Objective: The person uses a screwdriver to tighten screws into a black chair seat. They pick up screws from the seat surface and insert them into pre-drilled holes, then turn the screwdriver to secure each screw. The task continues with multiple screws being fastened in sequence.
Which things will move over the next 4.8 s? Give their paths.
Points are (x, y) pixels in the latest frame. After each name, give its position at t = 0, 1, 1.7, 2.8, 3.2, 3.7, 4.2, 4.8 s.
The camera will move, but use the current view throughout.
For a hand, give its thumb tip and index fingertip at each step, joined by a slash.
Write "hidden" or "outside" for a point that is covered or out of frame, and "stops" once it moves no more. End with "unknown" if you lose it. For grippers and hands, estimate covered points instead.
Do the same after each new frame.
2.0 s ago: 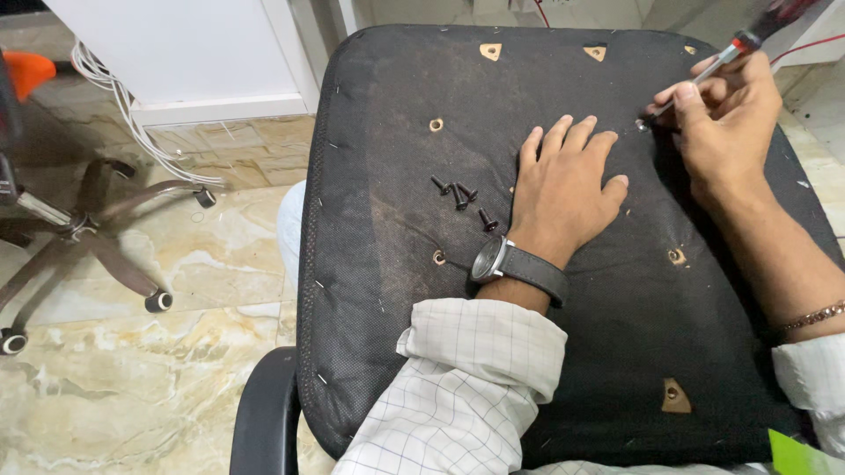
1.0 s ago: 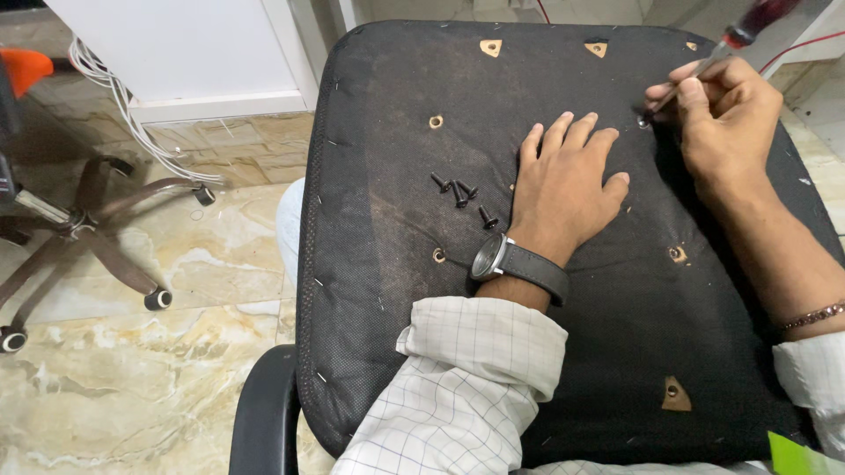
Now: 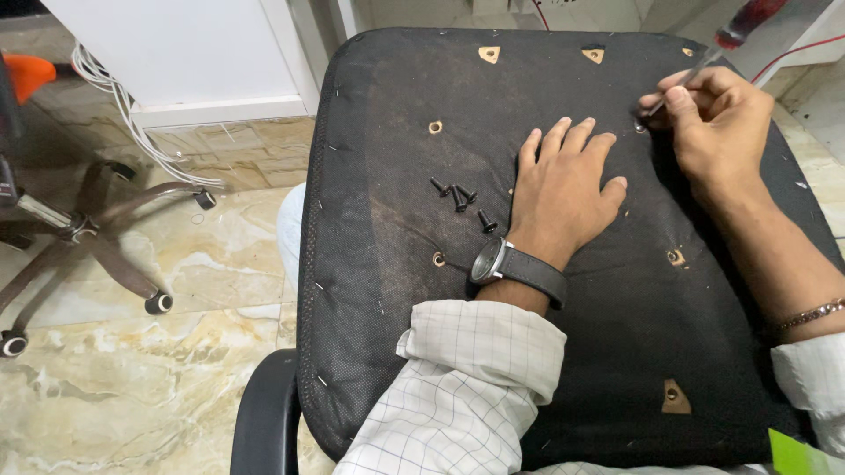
red and black screwdriver: (725, 42) (733, 48) (715, 41) (730, 43) (722, 42) (725, 46) (729, 47) (742, 53)
right hand: (673, 88)/(665, 89) (668, 87)/(670, 93) (670, 88)/(664, 103) (677, 85)/(669, 87) (675, 84)/(683, 93) (680, 82)/(680, 93) (686, 85)/(670, 80) (681, 83)/(678, 96)

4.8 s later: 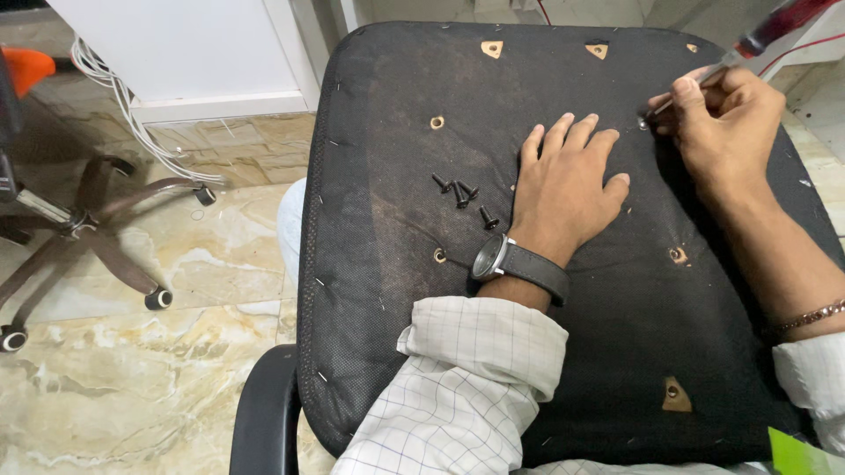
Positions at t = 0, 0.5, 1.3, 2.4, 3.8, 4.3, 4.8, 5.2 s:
red and black screwdriver: (745, 50) (731, 45) (732, 46) (729, 47) (705, 41) (710, 45) (710, 41) (705, 49)
right hand: (683, 80)/(680, 94) (676, 84)/(669, 97) (666, 85)/(674, 104) (673, 79)/(671, 85) (666, 88)/(660, 91) (656, 91)/(668, 102) (665, 90)/(655, 96) (654, 96)/(661, 110)

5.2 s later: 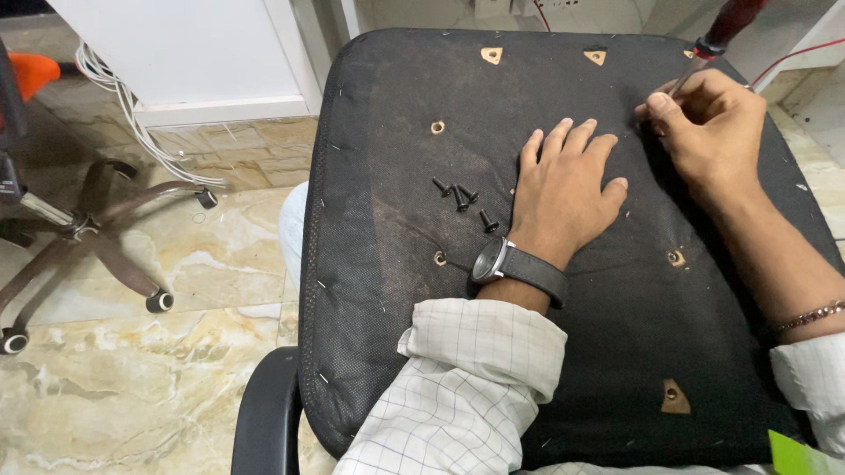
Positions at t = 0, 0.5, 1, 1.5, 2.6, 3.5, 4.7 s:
red and black screwdriver: (706, 50) (716, 47) (722, 46) (719, 43) (726, 49) stops
right hand: (655, 97)/(662, 110) (668, 93)/(653, 91) (667, 92)/(667, 103) (672, 93)/(670, 96) (676, 88)/(659, 87) (682, 91)/(679, 87) (681, 85)/(665, 80)

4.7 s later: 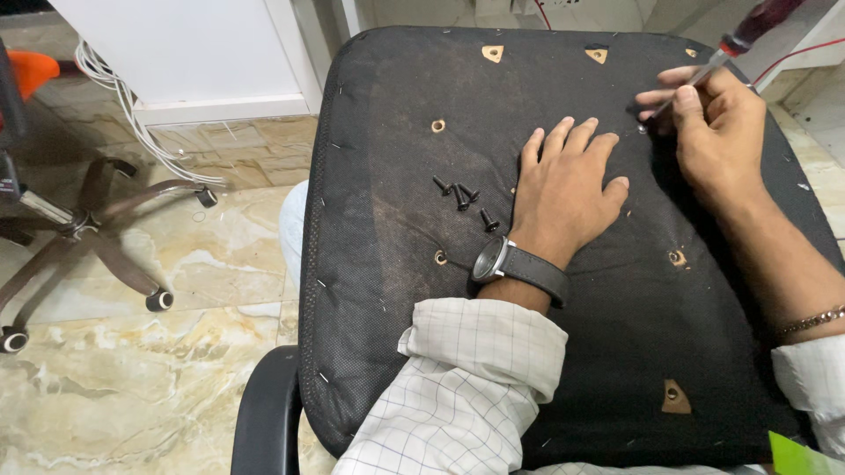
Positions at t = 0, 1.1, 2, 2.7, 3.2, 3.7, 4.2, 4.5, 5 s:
red and black screwdriver: (730, 47) (709, 51) (739, 51) (717, 46) (699, 44) (723, 42) (720, 42) (721, 42) (703, 46)
right hand: (681, 85)/(665, 79) (662, 95)/(654, 99) (683, 89)/(665, 83) (672, 92)/(660, 95) (660, 95)/(664, 89) (684, 89)/(666, 89) (679, 88)/(662, 85) (670, 91)/(671, 97) (663, 92)/(659, 88)

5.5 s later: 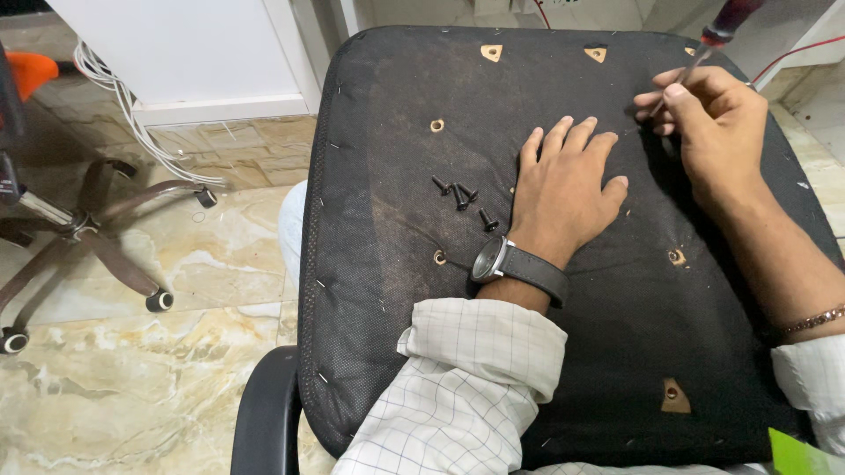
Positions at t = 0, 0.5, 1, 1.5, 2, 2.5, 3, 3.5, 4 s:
red and black screwdriver: (710, 41) (722, 52) (724, 47) (723, 45) (719, 45) (724, 49) (690, 63) (760, 45) (739, 51)
black screw: (487, 220) (487, 220) (487, 220) (487, 220) (487, 220) (487, 220) (487, 220) (497, 216) (507, 212)
left hand: (622, 183)/(609, 135) (622, 184)/(610, 135) (622, 185)/(611, 137) (621, 185)/(609, 137) (622, 184)/(610, 135) (518, 239)/(486, 181) (516, 290)/(481, 218) (511, 224)/(512, 193) (524, 217)/(507, 211)
right hand: (675, 89)/(662, 88) (664, 94)/(663, 103) (665, 96)/(669, 106) (662, 92)/(665, 110) (663, 95)/(671, 98) (667, 88)/(671, 107) (637, 105)/(633, 109) (708, 81)/(704, 88) (684, 89)/(682, 96)

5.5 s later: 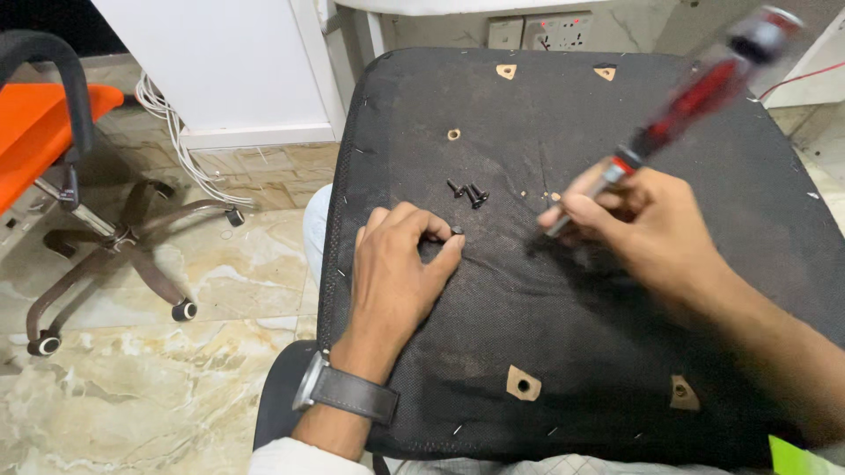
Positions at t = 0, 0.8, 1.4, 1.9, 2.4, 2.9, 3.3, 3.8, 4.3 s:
red and black screwdriver: (623, 164) (486, 165) (493, 176) (491, 182) (490, 180) (492, 168) (491, 175) (490, 182) (474, 175)
left hand: (457, 242)/(441, 239) (454, 246)/(440, 241) (459, 256)/(441, 246) stops
right hand: (577, 202)/(570, 209) (459, 192)/(456, 193) (464, 201)/(464, 202) (463, 204)/(462, 205) (465, 202)/(461, 208) (469, 192)/(467, 198) (467, 200)/(468, 202) (467, 205)/(468, 206) (463, 211)/(453, 208)

